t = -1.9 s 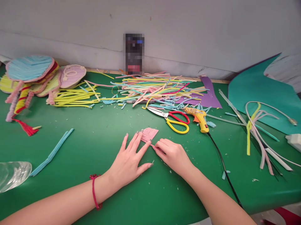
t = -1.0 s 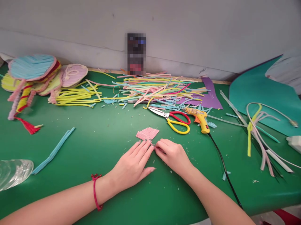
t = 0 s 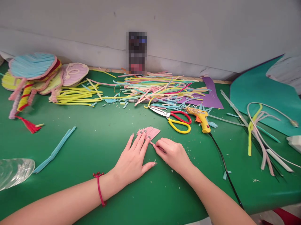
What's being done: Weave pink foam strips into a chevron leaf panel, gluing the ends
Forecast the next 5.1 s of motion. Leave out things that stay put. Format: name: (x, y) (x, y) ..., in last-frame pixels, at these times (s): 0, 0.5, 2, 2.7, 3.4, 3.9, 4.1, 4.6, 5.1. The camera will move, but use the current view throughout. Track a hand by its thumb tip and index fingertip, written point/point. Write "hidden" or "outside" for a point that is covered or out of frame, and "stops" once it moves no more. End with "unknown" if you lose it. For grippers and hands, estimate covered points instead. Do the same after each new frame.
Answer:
yellow hot glue gun: (201, 116) (201, 116) (201, 116) (201, 116) (201, 116) (201, 116) (201, 116) (201, 116) (211, 111)
right hand: (157, 144)/(160, 152) (156, 144)/(159, 152) (155, 141)/(152, 143) (156, 143)/(150, 143) (149, 141)/(148, 142) (161, 137)/(155, 136) (162, 135)/(157, 135) (202, 117)/(205, 116) (212, 115)/(210, 116)

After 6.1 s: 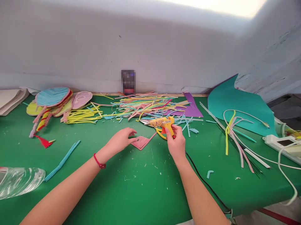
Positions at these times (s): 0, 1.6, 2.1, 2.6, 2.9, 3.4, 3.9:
pink chevron leaf panel: (140, 142) hidden (133, 127) stops
yellow hot glue gun: (165, 124) (158, 130) (156, 131) (157, 130) (158, 130) (159, 129) (162, 128)
right hand: (166, 129)/(169, 127) (155, 141)/(164, 131) (154, 141)/(163, 132) (155, 140)/(164, 132) (156, 139)/(164, 132) (156, 139)/(165, 132) (160, 137)/(169, 132)

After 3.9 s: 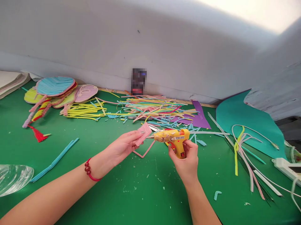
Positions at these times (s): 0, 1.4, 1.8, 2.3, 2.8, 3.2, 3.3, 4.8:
pink chevron leaf panel: (143, 133) (145, 134) (146, 135) (147, 136) (149, 138) (149, 140) (149, 140) (142, 142)
yellow hot glue gun: (175, 138) (183, 138) (184, 137) (183, 137) (183, 136) (183, 135) (183, 135) (186, 137)
left hand: (145, 132)/(137, 141) (145, 135)/(140, 142) (148, 136)/(140, 145) (148, 137)/(146, 142) (150, 138)/(146, 146) (153, 139)/(147, 147) (152, 140)/(149, 145) (142, 141)/(138, 144)
right hand: (169, 147)/(180, 143) (174, 147)/(188, 143) (174, 146)/(188, 142) (175, 145)/(188, 141) (175, 144)/(187, 141) (175, 144)/(187, 141) (176, 144)/(187, 141) (161, 144)/(159, 141)

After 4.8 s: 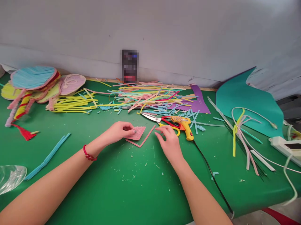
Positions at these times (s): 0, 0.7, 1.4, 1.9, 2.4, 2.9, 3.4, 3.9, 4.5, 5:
pink chevron leaf panel: (137, 133) (139, 135) (138, 139) (139, 140) (140, 142) (140, 142) (139, 142) (135, 142) stops
pink fuzzy strip: (140, 146) (140, 146) (140, 145) (140, 147) (141, 147) (140, 148) (140, 148) (138, 150) (133, 149) (134, 150)
left hand: (137, 132)/(134, 134) (139, 133)/(136, 136) (138, 136)/(136, 139) (137, 137)/(135, 141) (141, 139)/(144, 137) (140, 139)/(143, 137) (140, 136)/(143, 135) (121, 142)/(123, 142) (123, 144)/(125, 144) (123, 143)/(125, 143)
right hand: (158, 132)/(155, 130) (144, 144)/(150, 133) (145, 144)/(149, 133) (145, 144)/(148, 134) (145, 143)/(148, 133) (152, 135)/(147, 136) (148, 137)/(146, 138) (140, 146)/(137, 146) (133, 150)/(129, 146) (133, 151)/(131, 149)

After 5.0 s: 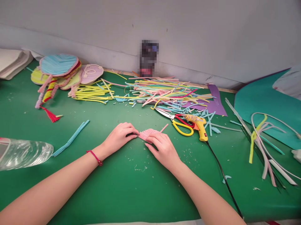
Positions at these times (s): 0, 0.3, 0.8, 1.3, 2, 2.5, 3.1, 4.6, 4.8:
left hand: (138, 134)/(139, 135) (137, 134)/(139, 135) (137, 134)/(138, 135) (137, 134)/(139, 132) (137, 134)/(138, 135) (137, 134)/(138, 133) (136, 133)/(136, 134) (143, 153)/(150, 140) (141, 147)/(148, 140)
right hand: (147, 143)/(145, 141) (148, 143)/(146, 141) (149, 142)/(146, 141) (153, 139)/(149, 139) (149, 143)/(147, 140) (150, 143)/(148, 141) (150, 143)/(147, 139) (163, 131)/(162, 131) (168, 129)/(170, 133)

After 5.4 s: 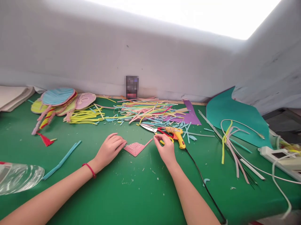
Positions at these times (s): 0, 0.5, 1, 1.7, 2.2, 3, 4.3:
pink fuzzy strip: hidden hidden hidden (118, 62) (173, 177) (142, 164) (160, 167)
left hand: (125, 143)/(127, 145) (131, 114)/(128, 116) (128, 116)/(126, 117) (98, 93)/(99, 97) (129, 153)/(129, 157) (123, 152)/(125, 147) (136, 174)/(136, 156)
right hand: (156, 138)/(155, 138) (157, 137)/(155, 141) (157, 137)/(155, 141) (160, 136)/(158, 139) (138, 160)/(136, 157) (136, 162)/(138, 166) (139, 160)/(138, 166)

